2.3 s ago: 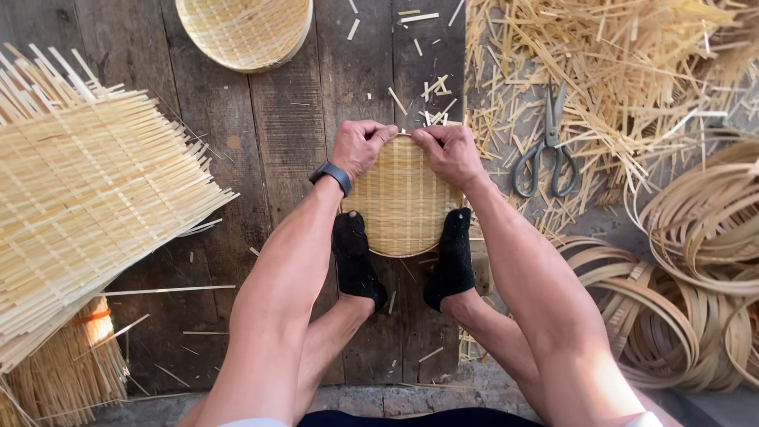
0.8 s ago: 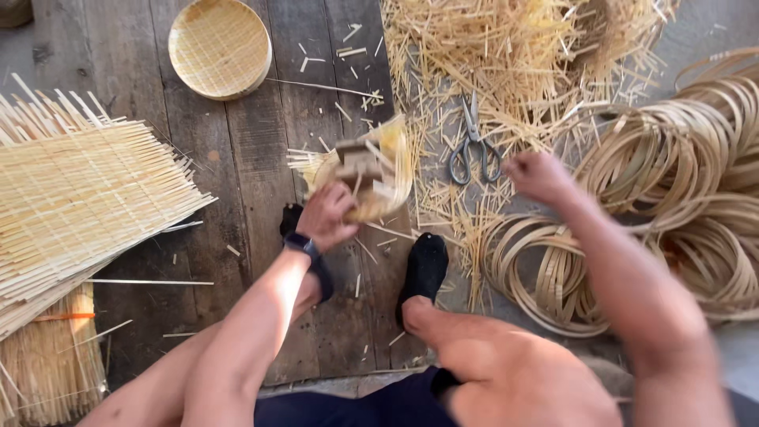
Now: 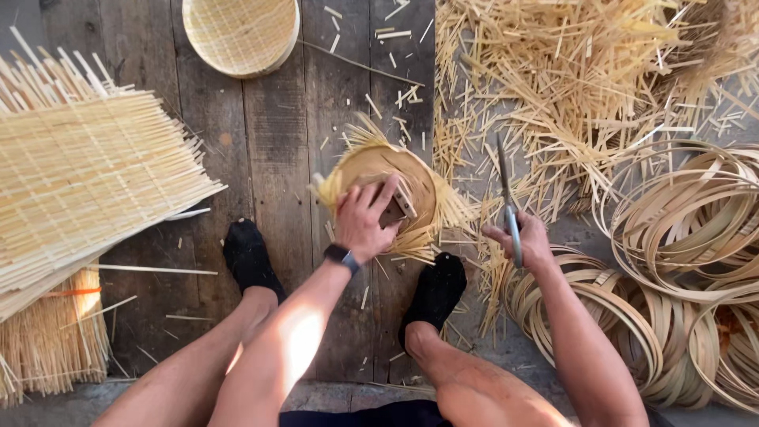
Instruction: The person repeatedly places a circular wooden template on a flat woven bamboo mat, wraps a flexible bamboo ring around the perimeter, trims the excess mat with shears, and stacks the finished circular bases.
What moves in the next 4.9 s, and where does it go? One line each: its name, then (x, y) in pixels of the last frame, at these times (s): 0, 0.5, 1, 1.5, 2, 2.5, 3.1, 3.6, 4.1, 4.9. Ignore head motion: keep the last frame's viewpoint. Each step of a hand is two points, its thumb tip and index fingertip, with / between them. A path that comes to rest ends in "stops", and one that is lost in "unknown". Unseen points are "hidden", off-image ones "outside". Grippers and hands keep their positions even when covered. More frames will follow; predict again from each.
metal shears: (508, 204) (450, 198) (465, 194) (455, 191) (456, 190) (467, 194) (447, 184) (458, 191) (454, 189) (447, 188)
round wooden template with handle: (384, 197) (383, 209) (386, 208) (394, 217) (393, 214) (393, 218) (390, 211) (389, 215) (381, 212) (389, 218)
round woven bamboo base: (384, 199) (383, 211) (386, 210) (394, 219) (393, 216) (393, 220) (389, 213) (389, 217) (381, 215) (389, 220)
left hand: (392, 227)/(392, 177) (413, 225)/(372, 187) (402, 237)/(400, 199) (391, 252)/(406, 218) (414, 236)/(391, 181) (393, 250)/(414, 193) (415, 226)/(390, 186) (402, 245)/(386, 181) (414, 233)/(375, 182) (387, 260)/(418, 214)
right hand: (488, 232)/(506, 233) (466, 212)/(486, 206) (482, 204)/(492, 198) (472, 204)/(491, 186) (482, 197)/(491, 188) (479, 210)/(491, 188) (463, 203)/(486, 180) (477, 196)/(491, 189) (464, 205)/(487, 187) (461, 198)/(484, 180)

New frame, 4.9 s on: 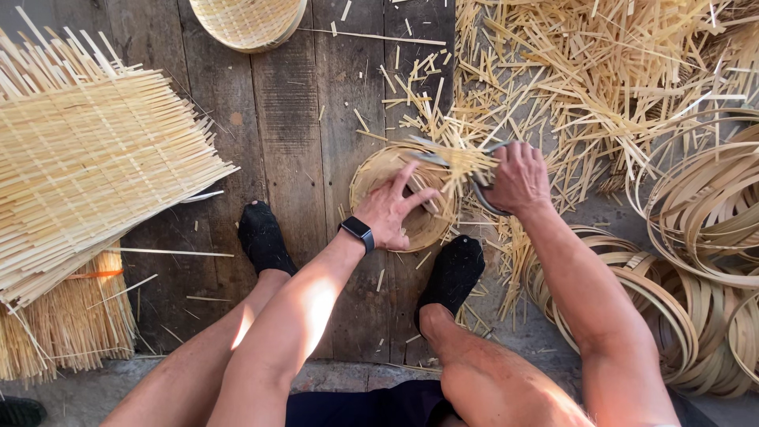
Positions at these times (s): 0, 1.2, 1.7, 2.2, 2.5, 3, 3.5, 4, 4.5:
metal shears: (465, 165) (557, 133) stops
round wooden template with handle: (403, 197) (413, 204) (413, 205) (407, 194) (406, 195) (441, 214) (501, 205) (500, 211) (500, 216)
round woven bamboo base: (403, 199) (413, 204) (412, 205) (407, 193) (406, 190) (392, 190) (366, 191) outside outside
left hand: (401, 241)/(433, 193) (412, 140)/(405, 134) (370, 181)/(364, 178) (383, 227)/(389, 226) (370, 216)/(367, 202) (341, 168)/(355, 191) (420, 225)/(411, 198) (276, 75)/(295, 63) (275, 42)/(279, 25)
right hand: (480, 174)/(506, 155) (459, 188)/(463, 190) (461, 207)/(461, 208) (445, 221)/(443, 224) (448, 214)/(462, 187) (469, 218)/(457, 196) (534, 219)/(519, 200) (543, 233)/(530, 217) (549, 248)/(538, 231)

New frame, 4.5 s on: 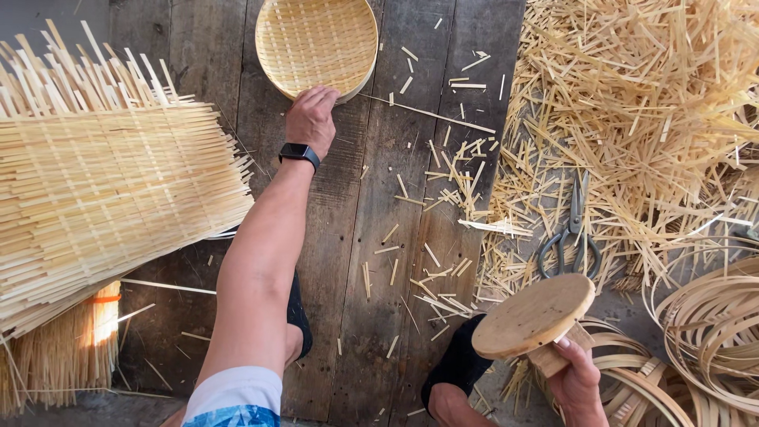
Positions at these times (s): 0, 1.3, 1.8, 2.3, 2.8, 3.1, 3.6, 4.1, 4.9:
round wooden template with handle: (534, 317) (400, 350) (400, 350) (400, 350) hidden hidden hidden hidden hidden
woven bamboo mat: (104, 178) (97, 176) (106, 161) (409, 196) (427, 258) (429, 257) (444, 276) stops
left hand: (325, 101)/(333, 87) (131, 265)/(103, 214) (95, 235)/(99, 211) (326, 298)/(352, 290) (357, 250)/(334, 222) (356, 241)/(352, 230) (315, 223)/(292, 200) (315, 211)/(294, 187) (338, 230)/(325, 206)
right hand: (563, 341)/(551, 319) (486, 287)/(470, 288) (489, 293)/(473, 292) (583, 313)/(515, 292) (473, 275)/(478, 260) (475, 271)/(479, 255) outside outside outside

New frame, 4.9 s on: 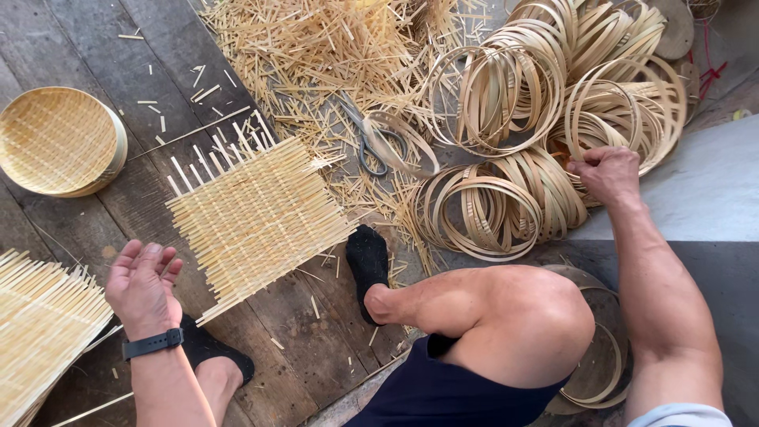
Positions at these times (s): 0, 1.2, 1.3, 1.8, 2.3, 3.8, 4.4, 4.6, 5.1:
woven bamboo mat: (261, 219) (261, 219) (261, 219) (261, 219) (261, 219) (261, 219) (261, 219) (247, 206) (246, 207)
bamboo ring: (604, 121) (307, 125) (274, 143) (263, 203) (258, 215) (269, 220) (269, 221) (261, 213) (259, 214)
bamboo ring: (401, 144) (378, 161) stops
left hand: (155, 248)/(136, 243) (202, 190)/(236, 169) (176, 187)/(217, 170) (163, 217)/(180, 238) (204, 241)/(198, 235) (226, 245)/(217, 244) (228, 247)/(222, 248) (234, 186)/(221, 173) (234, 174)/(236, 176)
right hand: (567, 161)/(579, 155) (403, 45)/(411, 94) (355, 76)/(361, 117) (304, 130)/(322, 156) (305, 187)/(308, 180) (311, 195)/(314, 186) (297, 209)/(300, 173) (277, 279)/(238, 228) (260, 191)/(245, 170)

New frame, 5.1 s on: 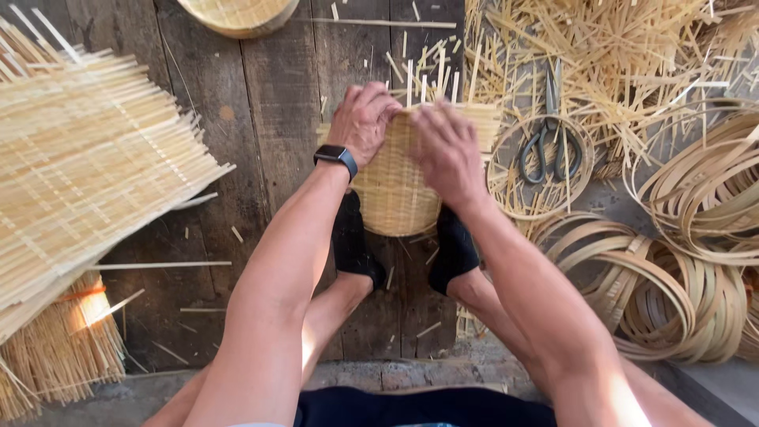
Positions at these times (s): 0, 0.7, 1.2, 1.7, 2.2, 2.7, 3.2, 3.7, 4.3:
metal shears: (551, 122) (551, 122) (551, 122) (551, 122) (551, 122) (549, 123) (549, 198) (513, 200) (475, 169)
round wooden template with handle: hidden hidden hidden (417, 148) (387, 184) (402, 178) (401, 188) (402, 187) (411, 190)
woven bamboo mat: (400, 168) (391, 173) (398, 177) (416, 150) (386, 187) (401, 180) (400, 191) (402, 190) (410, 192)
bamboo ring: (400, 172) (392, 173) (398, 177) (417, 151) (386, 187) (401, 180) (401, 191) (402, 190) (411, 192)
bamboo ring: (540, 166) (540, 166) (540, 166) (540, 166) (727, 189) hidden hidden hidden hidden
left hand: (399, 109)/(397, 110) (393, 106)/(386, 120) (383, 103)/(364, 135) (407, 200)/(383, 190) (407, 192)/(342, 157) (423, 200)/(389, 139) (421, 211)/(389, 152) (433, 209)/(390, 152) (437, 215)/(422, 156)
right hand: (417, 149)/(418, 118) (433, 118)/(429, 148) (449, 117)/(445, 138) (547, 235)/(551, 216) (691, 258)/(674, 263) (529, 171)/(555, 156) (513, 231)/(515, 225) (495, 215)/(520, 222) (487, 183)/(512, 171)

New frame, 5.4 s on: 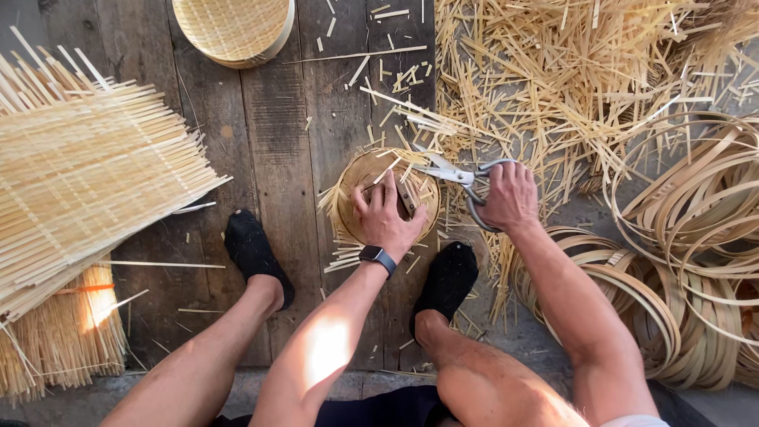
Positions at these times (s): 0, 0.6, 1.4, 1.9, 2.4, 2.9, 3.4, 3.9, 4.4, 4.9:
metal shears: (464, 177) (461, 174) (468, 182) (462, 176) (458, 171) (464, 167) (465, 185) (458, 175) (518, 164) (514, 164)
left hand: (425, 213)/(393, 167) (405, 235)/(418, 189) (409, 221)/(394, 169) (395, 237)/(413, 185) (425, 215)/(400, 168) (412, 238)/(420, 190) (407, 241)/(421, 195) (398, 249)/(419, 209) (388, 156)/(384, 145) (407, 160)/(401, 158)
right hand: (477, 193)/(499, 175) (476, 186)/(496, 171) (477, 186)/(496, 174) (472, 192)/(498, 177) (470, 189)/(495, 169) (478, 188)/(495, 157) (485, 194)/(498, 183) (479, 188)/(495, 188) (503, 208)/(539, 192) (437, 196)/(441, 201)

